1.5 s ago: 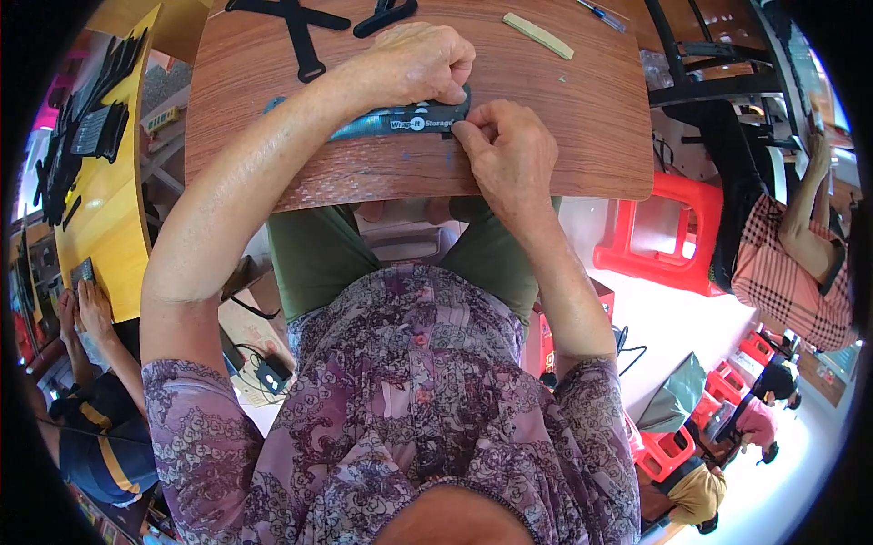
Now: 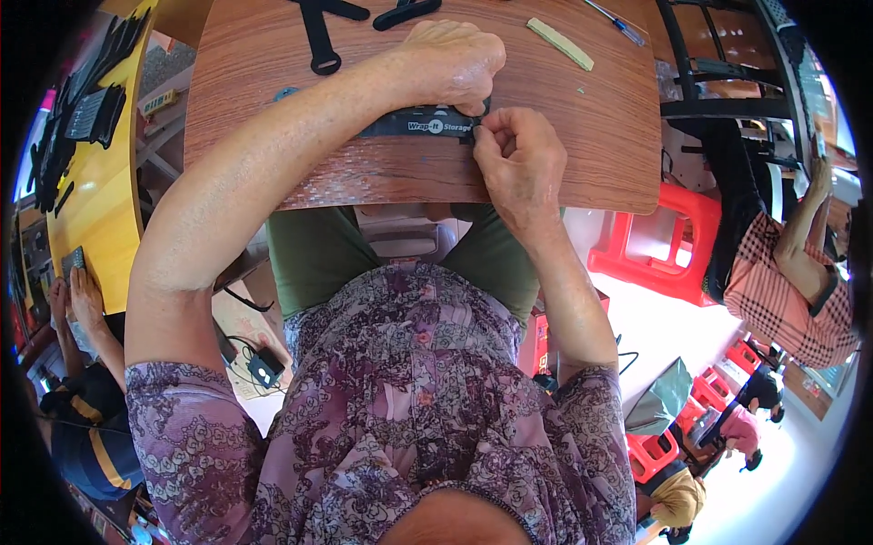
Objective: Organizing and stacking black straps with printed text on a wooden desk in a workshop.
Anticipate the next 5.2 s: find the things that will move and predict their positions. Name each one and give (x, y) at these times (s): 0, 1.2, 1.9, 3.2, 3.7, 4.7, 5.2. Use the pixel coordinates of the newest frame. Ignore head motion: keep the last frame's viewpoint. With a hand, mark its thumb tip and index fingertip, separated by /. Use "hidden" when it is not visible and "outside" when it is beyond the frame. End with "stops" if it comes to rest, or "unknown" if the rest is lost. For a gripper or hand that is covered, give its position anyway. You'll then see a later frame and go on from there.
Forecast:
black strap with white printed logo: (387, 125) (389, 124) (370, 146) (248, 230) (244, 281) (353, 183) (367, 140)
left hand: (462, 103)/(463, 80) (468, 103)/(465, 78) (465, 98)/(470, 79) (361, 104)/(376, 64) (378, 101)/(377, 68) (251, 197)/(256, 200) (264, 145)/(265, 157)
right hand: (483, 135)/(493, 131) (474, 139)/(486, 129) (377, 211)/(384, 211) (243, 371)/(243, 368) (284, 319)/(286, 311) (481, 184)/(482, 176) (490, 140)/(489, 142)

